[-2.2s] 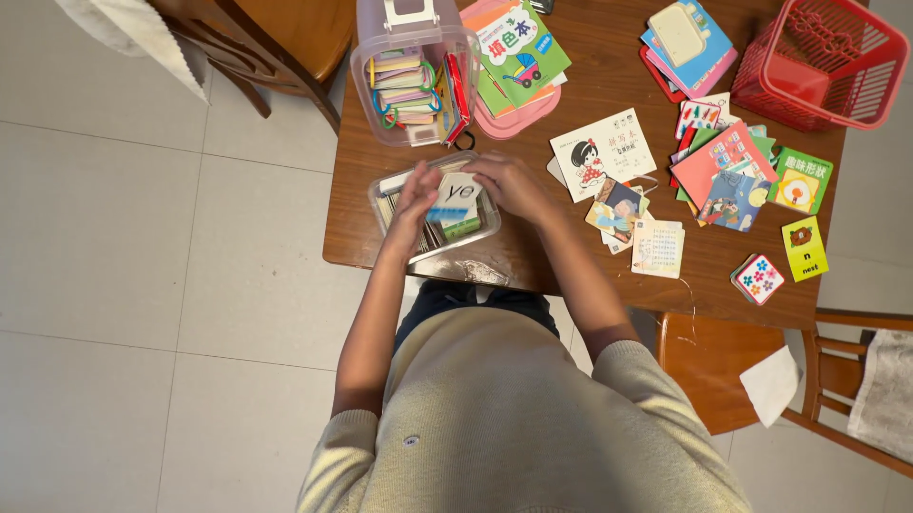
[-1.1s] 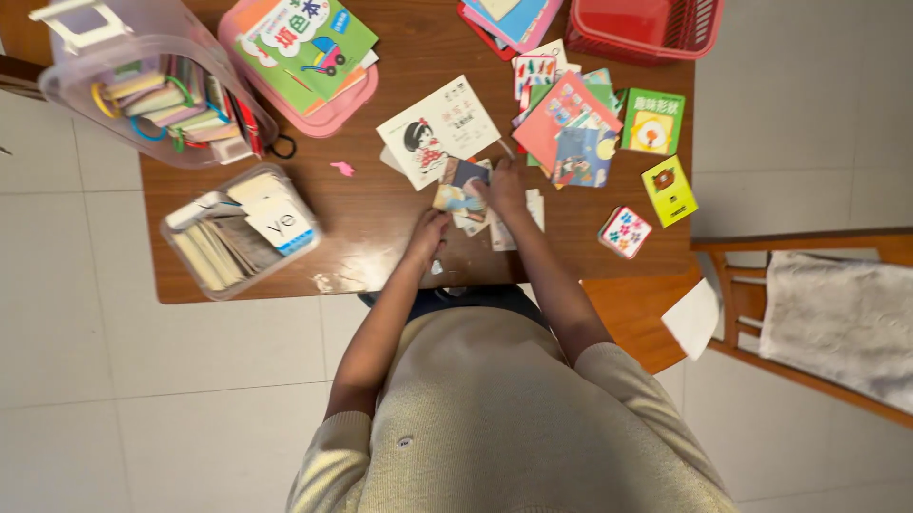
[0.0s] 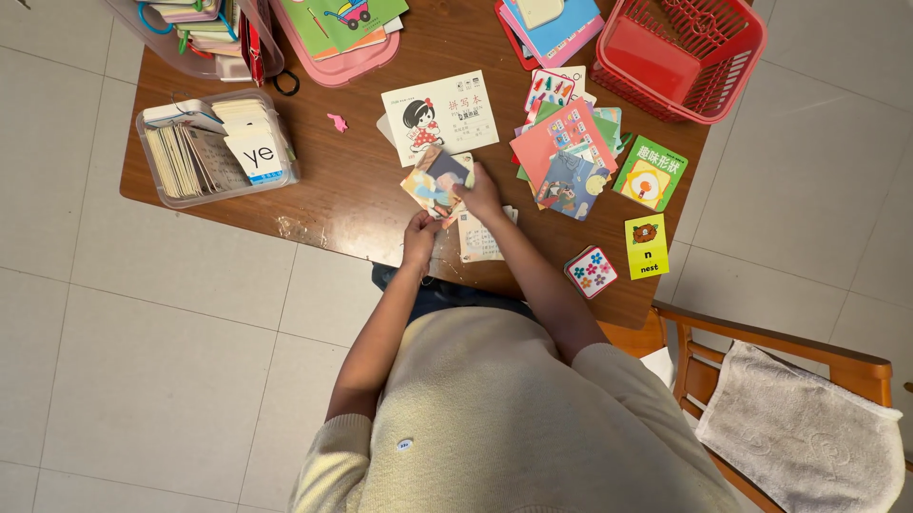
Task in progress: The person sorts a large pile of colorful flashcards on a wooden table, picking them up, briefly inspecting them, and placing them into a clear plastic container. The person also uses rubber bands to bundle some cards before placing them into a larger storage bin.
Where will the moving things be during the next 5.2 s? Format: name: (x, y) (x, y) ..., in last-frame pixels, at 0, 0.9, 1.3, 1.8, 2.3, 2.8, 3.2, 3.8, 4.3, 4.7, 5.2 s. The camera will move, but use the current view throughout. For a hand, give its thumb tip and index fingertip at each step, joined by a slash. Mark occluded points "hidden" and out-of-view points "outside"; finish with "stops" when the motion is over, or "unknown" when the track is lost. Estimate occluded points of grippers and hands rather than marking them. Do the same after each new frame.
bunch of illustrated picture cards: (438, 184) (451, 223) (395, 206) (357, 269) (267, 373) outside (180, 477) (191, 467) (186, 504) (194, 502) (230, 466)
cream cards with printed text: (485, 237) (485, 237) (478, 249) (485, 227) (274, 379) (139, 478) (159, 489) (240, 453) outside outside outside
white and pink ü flashcard: hidden hidden (426, 229) (405, 273) hidden hidden hidden (258, 439) hidden hidden hidden
left hand: (440, 223)/(437, 213) (442, 221)/(452, 217) (391, 211)/(393, 202) (362, 272)/(362, 259) (307, 357)/(308, 336) (173, 494)/(175, 474) (219, 467)/(220, 451) (210, 465)/(227, 443) (209, 510)/(213, 496) (192, 501)/(219, 481) (156, 474)/(178, 448)
right hand: (455, 186)/(464, 167) (470, 219)/(464, 196) (486, 262)/(473, 218) (506, 205)/(514, 197) (347, 300)/(353, 292) (253, 396)/(256, 373) (247, 431)/(247, 417) (315, 410)/(313, 392) (248, 488)/(247, 472) (238, 505)/(244, 481) (264, 489)/(275, 484)

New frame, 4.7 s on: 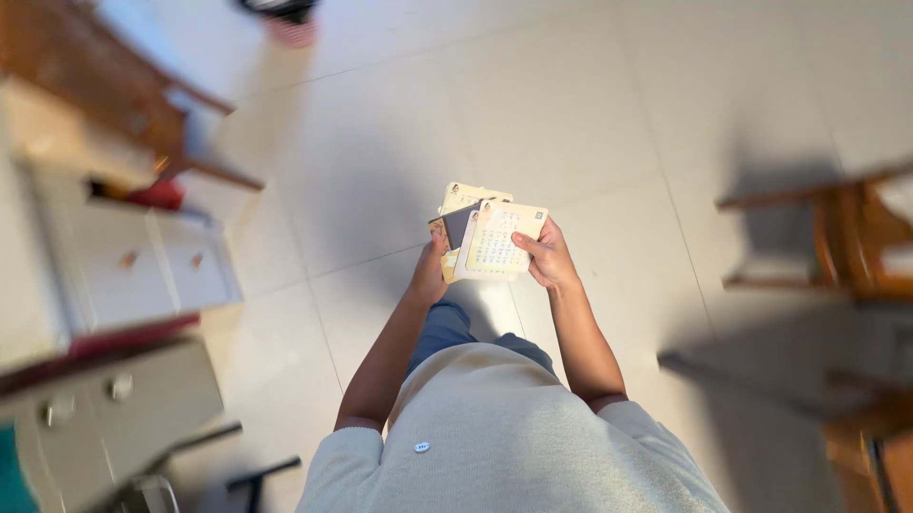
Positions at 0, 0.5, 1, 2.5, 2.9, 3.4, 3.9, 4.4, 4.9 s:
bunch of illustrated picture cards: (462, 224) (545, 170) (441, 135) outside outside outside outside outside outside
cream cards with printed text: (506, 237) (574, 201) hidden outside outside outside outside outside outside
left hand: (440, 232)/(457, 223) (429, 179)/(442, 161) (440, 88)/(469, 84) outside outside outside outside outside outside
right hand: (515, 234)/(515, 214) (567, 214)/(582, 210) (436, 162)/(454, 157) outside outside outside outside outside outside

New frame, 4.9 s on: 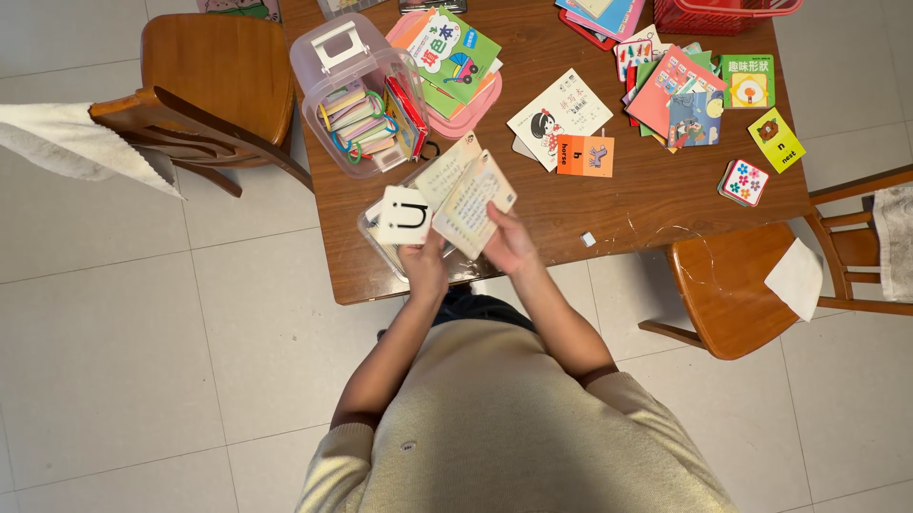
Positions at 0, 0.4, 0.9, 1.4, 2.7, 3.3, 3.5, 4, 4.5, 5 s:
small clear plastic card container: (414, 221) (414, 221) (414, 221) (415, 219) (403, 191) stops
bunch of illustrated picture cards: (454, 182) (469, 171) (447, 187) (429, 200) hidden hidden hidden hidden hidden hidden
cream cards with printed text: (476, 204) (491, 174) (453, 187) hidden hidden hidden hidden hidden hidden hidden
white and pink ü flashcard: (407, 215) (380, 198) (367, 202) (355, 207) (413, 196) (448, 219) (403, 186) stops
white booklet with cartoon girl: (559, 117) (559, 117) (559, 117) (559, 117) (559, 117) (559, 117) (559, 117) (550, 94) (553, 61) (533, 82)
left hand: (432, 222)/(430, 210) (382, 211)/(393, 197) (436, 235)/(443, 223) (361, 218)/(367, 210) (403, 217)/(401, 206) (435, 234)/(435, 221) (438, 222)/(436, 214) (479, 175)/(475, 159) (499, 171)/(491, 153) (500, 133)/(497, 123)
right hand: (491, 205)/(479, 190) (508, 175)/(514, 149) (459, 168)/(449, 152) (455, 218)/(432, 167) (435, 198)/(437, 155) (461, 204)/(448, 195) (487, 176)/(485, 159) (511, 165)/(522, 122) (532, 128)/(527, 108) (530, 165)/(528, 144)

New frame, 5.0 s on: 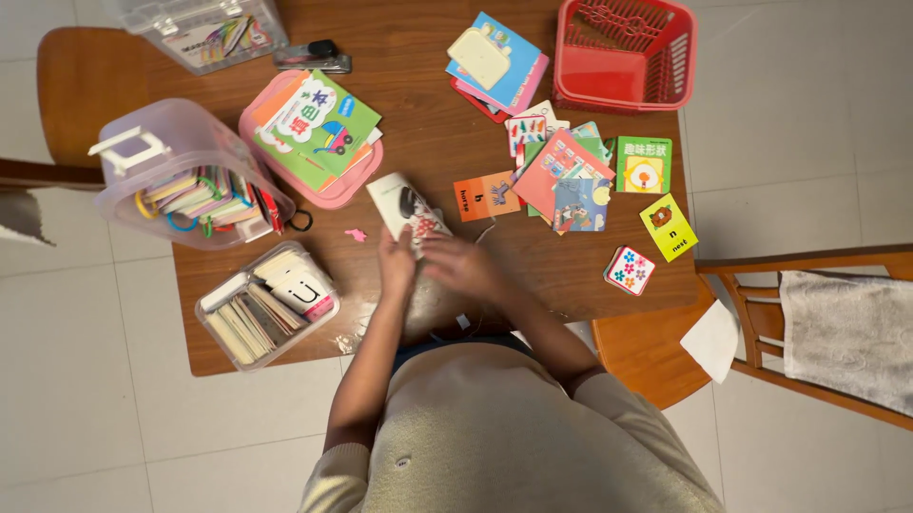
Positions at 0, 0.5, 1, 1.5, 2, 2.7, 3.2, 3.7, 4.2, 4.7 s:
white booklet with cartoon girl: (408, 214) (423, 237) (425, 248) (425, 248) (425, 248) (425, 248) (425, 248) (410, 256) (406, 266) (408, 257)
coral watermelon coloring book: (561, 172) (560, 169) (498, 156) (410, 213) (412, 213) (407, 204) (376, 205) (275, 179) (274, 190) (274, 190)
green umbrella coloring book: hidden hidden (572, 150) (551, 156) (558, 167) (468, 163) (415, 202) (305, 161) (347, 146) (347, 146)
white b d p q flashcard: hidden hidden hidden (558, 193) (558, 193) (558, 193) (558, 193) (558, 193) (522, 219) (500, 221)
white cards with small red and black text: hidden hidden hidden hidden hidden hidden (522, 203) (522, 203) (505, 214) (487, 232)
left hand: (408, 226)/(409, 213) (395, 256)/(389, 239) (439, 229)/(429, 207) (395, 237)/(390, 224) (398, 240)/(395, 231) (400, 234)/(392, 212) (399, 244)/(399, 227) (331, 206)/(310, 194) (370, 219)/(324, 192) (435, 268)/(419, 224)
right hand: (432, 267)/(430, 246) (510, 197)/(518, 173) (546, 185)/(555, 171) (514, 181)/(517, 170) (515, 159)/(523, 152) (525, 186)/(527, 169) (441, 242)/(448, 224) (422, 238)/(427, 222) (533, 212)/(543, 202) (499, 236)/(535, 196)

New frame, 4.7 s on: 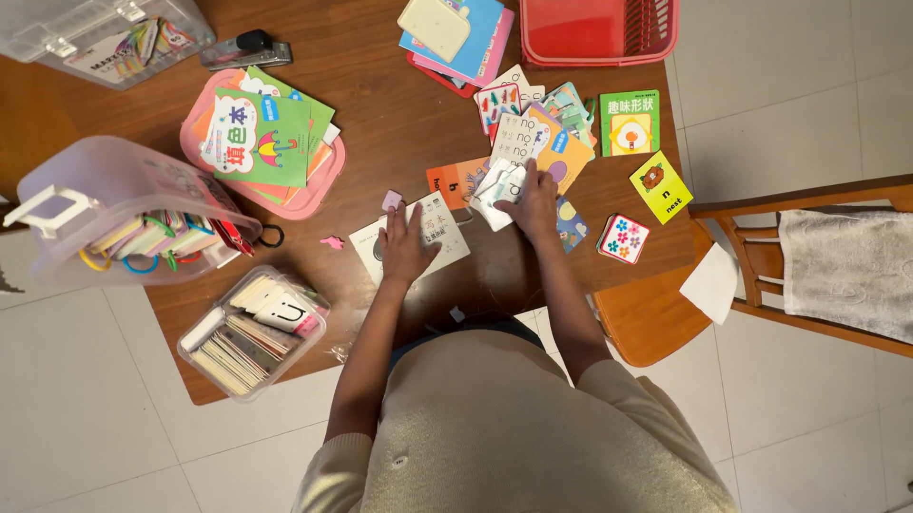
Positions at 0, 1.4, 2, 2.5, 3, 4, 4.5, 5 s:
small clear plastic card container: (254, 332) (254, 332) (359, 310) (363, 309) (355, 317) (362, 298) (362, 298) (345, 308)
white booklet with cartoon girl: (411, 241) (473, 238) stops
white b d p q flashcard: (502, 192) (523, 220) stops
white cards with small red and black text: (489, 205) (401, 313) (376, 242) (379, 249) (364, 265) (351, 276) (357, 284) (334, 228)
blue-bordered card pack: hidden hidden hidden hidden (281, 329) (273, 349) (320, 316) (336, 261)
left hand: (439, 249)/(417, 205) (412, 308)/(396, 294) (320, 301)/(309, 292) (313, 304)/(304, 294) (295, 317)/(284, 306) (260, 315)/(258, 301) (332, 276)/(307, 259) (339, 318)/(293, 297)
right hand: (500, 207)/(533, 162) (422, 295)/(407, 277) (416, 242)/(405, 216) (409, 247)/(401, 230) (389, 266)/(388, 249) (362, 284)/(362, 264) (355, 295)/(358, 270) (373, 254)/(381, 230)

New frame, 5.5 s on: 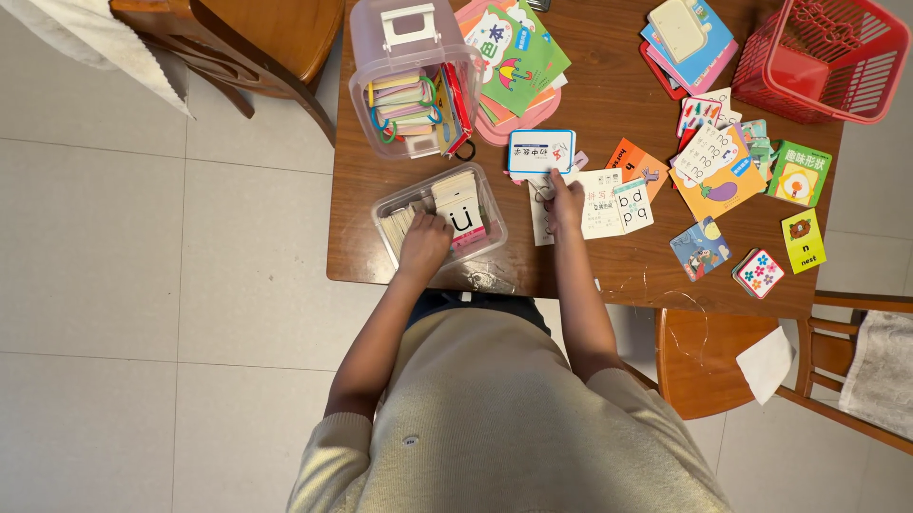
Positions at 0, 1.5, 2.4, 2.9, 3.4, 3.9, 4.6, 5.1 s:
left hand: (443, 235)/(444, 233) (447, 218)/(459, 213) (442, 240)/(443, 239) (431, 236)/(425, 201) (428, 229)/(422, 197) (436, 218)/(431, 202) (428, 215)/(426, 206) (425, 229)/(379, 194)
right hand: (551, 171)/(560, 173) (467, 203)/(458, 174) (461, 218)/(457, 209) (473, 204)/(471, 186) (472, 199)/(466, 188) (467, 203)/(470, 189) (457, 204)/(457, 191) (439, 212)/(436, 196)

